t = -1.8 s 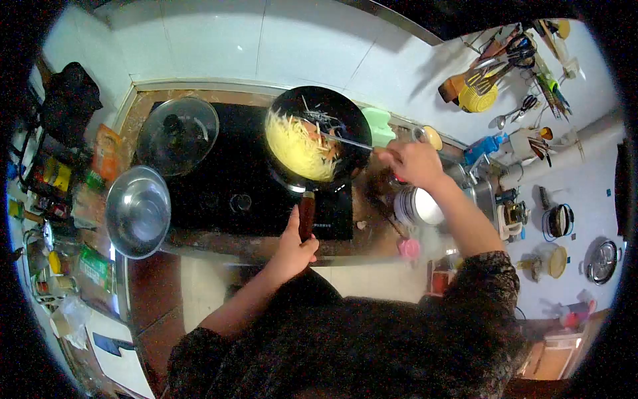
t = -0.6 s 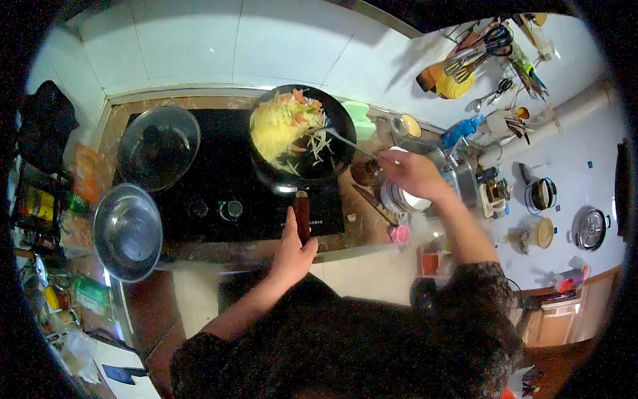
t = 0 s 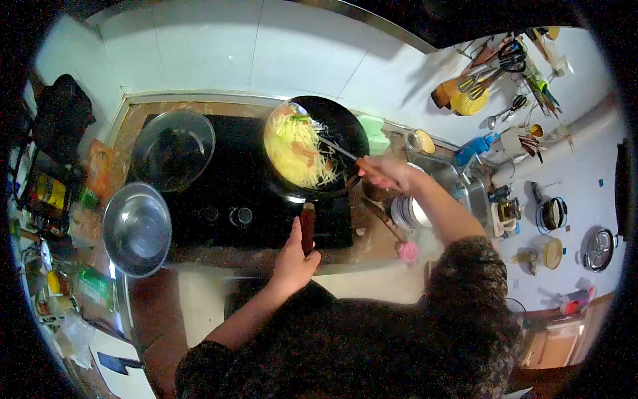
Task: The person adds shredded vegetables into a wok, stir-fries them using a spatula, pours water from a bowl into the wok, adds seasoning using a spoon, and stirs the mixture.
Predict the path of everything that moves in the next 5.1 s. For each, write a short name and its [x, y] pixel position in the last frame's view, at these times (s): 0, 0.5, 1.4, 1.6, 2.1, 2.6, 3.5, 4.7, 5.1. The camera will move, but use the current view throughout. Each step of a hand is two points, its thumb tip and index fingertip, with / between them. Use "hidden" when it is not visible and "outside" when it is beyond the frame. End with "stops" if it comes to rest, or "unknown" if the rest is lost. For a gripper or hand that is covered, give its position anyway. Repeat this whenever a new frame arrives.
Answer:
black wok with wooden handle: [316, 147] [317, 150] [316, 148] [316, 146] [318, 149] [315, 150] [322, 148] [333, 147] [330, 148]
metal spatula with wooden handle: [341, 151] [371, 177] [386, 164] [354, 157] [357, 165] [384, 193] [336, 141] [346, 144] [388, 125]
shredded vegetables: [298, 150] [303, 161] [303, 145] [301, 143] [302, 157] [300, 159] [311, 146] [330, 154] [325, 153]
right hand: [365, 158]/[362, 173] [414, 201]/[411, 190] [400, 178]/[402, 182] [370, 162]/[369, 173] [387, 183]/[393, 183] [424, 210]/[418, 196] [360, 162]/[354, 149] [372, 159]/[363, 144] [411, 140]/[414, 138]

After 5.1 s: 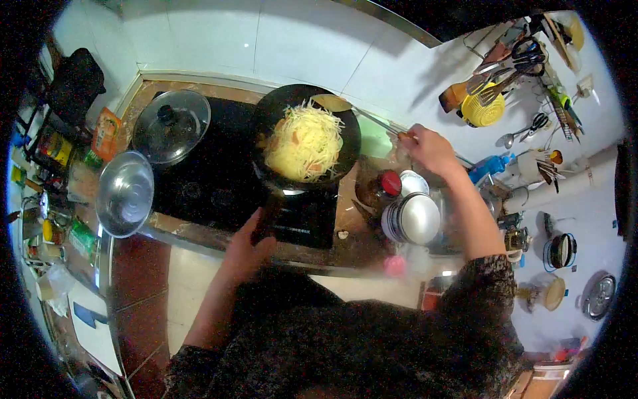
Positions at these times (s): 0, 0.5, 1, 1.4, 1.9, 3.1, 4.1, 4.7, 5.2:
metal spatula with wooden handle: [377, 121] [339, 153] [357, 140] [364, 98] [347, 160] [374, 127] [330, 99] [381, 151] [347, 145]
shredded vegetables: [304, 143] [292, 142] [290, 142] [289, 143] [287, 141] [290, 140] [291, 148] [295, 152] [284, 127]
right hand: [400, 139]/[407, 139] [358, 151]/[367, 168] [385, 152]/[397, 154] [385, 105]/[397, 104] [362, 156]/[375, 168] [399, 127]/[404, 128] [361, 100]/[373, 101] [439, 163]/[424, 145] [383, 167]/[375, 152]

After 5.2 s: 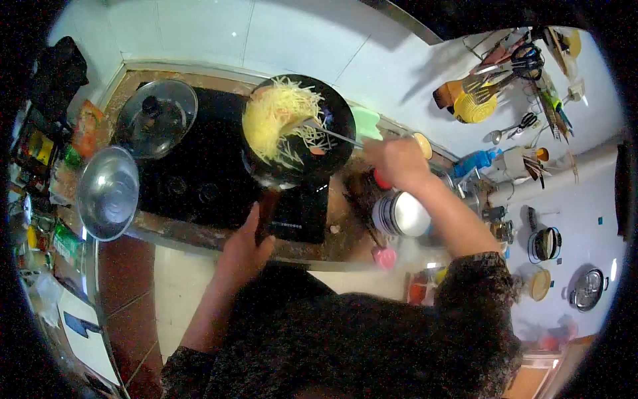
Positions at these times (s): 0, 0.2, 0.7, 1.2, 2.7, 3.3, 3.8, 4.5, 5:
metal spatula with wooden handle: [345, 139] [376, 119] [329, 135] [365, 127] [350, 131] [351, 133] [352, 134] [354, 153] [350, 139]
shredded vegetables: [280, 120] [284, 126] [278, 130] [281, 140] [279, 122] [282, 127] [281, 131] [282, 138] [283, 126]
right hand: [383, 163]/[374, 147] [405, 145]/[402, 135] [349, 140]/[357, 157] [392, 141]/[403, 141] [385, 151]/[386, 145] [371, 138]/[377, 141] [376, 146]/[388, 148] [375, 150]/[388, 148] [367, 145]/[381, 155]

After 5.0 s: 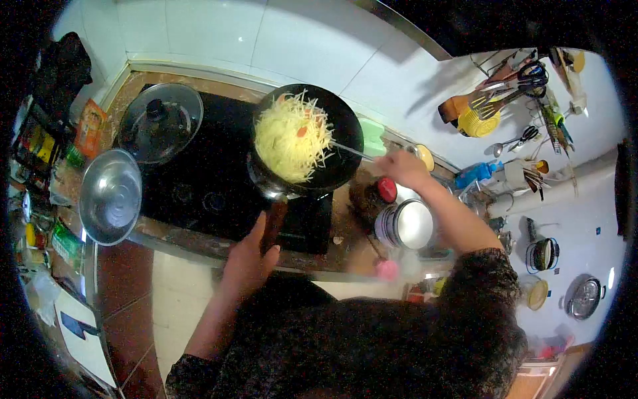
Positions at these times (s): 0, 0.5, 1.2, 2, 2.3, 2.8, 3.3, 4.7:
metal spatula with wooden handle: [357, 153] [368, 142] [337, 161] [364, 140] [387, 137] [346, 118] [344, 103] [361, 135]
shredded vegetables: [291, 137] [290, 142] [291, 132] [293, 144] [292, 143] [290, 138] [300, 154] [297, 151]
right hand: [374, 159]/[387, 169] [391, 149]/[403, 145] [345, 166]/[355, 179] [393, 152]/[401, 147] [409, 146]/[415, 141] [368, 131]/[379, 131] [369, 113]/[376, 110] [387, 145]/[397, 144]

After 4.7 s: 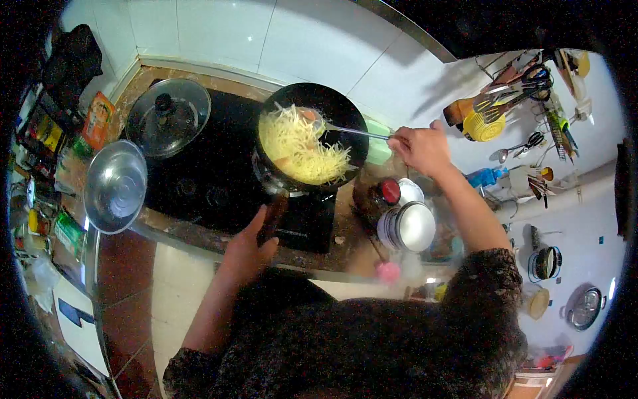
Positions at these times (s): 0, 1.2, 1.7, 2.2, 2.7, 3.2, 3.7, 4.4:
metal spatula with wooden handle: [365, 134] [365, 150] [373, 125] [352, 168] [364, 157] [369, 143] [398, 122] [361, 126]
shredded vegetables: [301, 148] [300, 136] [302, 142] [300, 137] [304, 131] [301, 138] [302, 137] [300, 151]
right hand: [391, 144]/[401, 144] [381, 159]/[390, 166] [399, 136]/[411, 134] [371, 168]/[387, 174] [381, 169]/[393, 175] [388, 157]/[401, 158] [418, 135]/[426, 132] [390, 134]/[395, 129]

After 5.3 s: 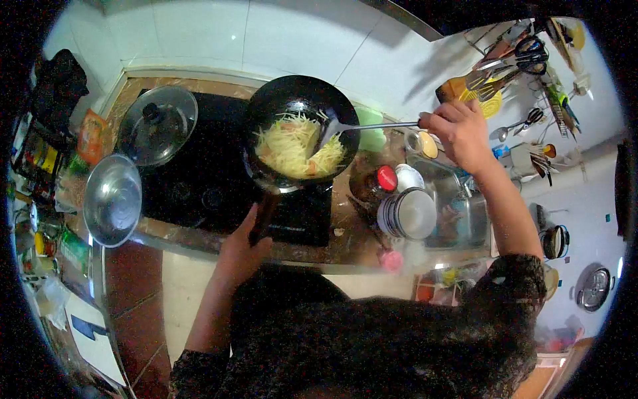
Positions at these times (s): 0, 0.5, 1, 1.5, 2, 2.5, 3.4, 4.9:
metal spatula with wooden handle: [383, 126] [365, 137] [333, 164] [331, 169] [331, 169] [331, 169] hidden hidden
shredded vegetables: [299, 147] [288, 131] [292, 134] [298, 132] stops
white bowl with dark rim: [416, 213] [416, 213] [416, 213] [416, 213] [416, 213] [426, 212] [450, 208] [441, 205]
left hand: [268, 242]/[254, 202] [269, 243]/[253, 204] [276, 236]/[255, 204] [324, 258]/[318, 244] [422, 276]/[425, 265] [447, 268]/[450, 261] [458, 224]/[455, 208] [446, 208]/[439, 209]
right hand: [436, 130]/[424, 122] [411, 155]/[404, 145] [355, 201]/[354, 175] [427, 244]/[433, 236] [435, 221]/[433, 224] [445, 222]/[443, 224] [472, 199]/[466, 201] [471, 186]/[463, 186]

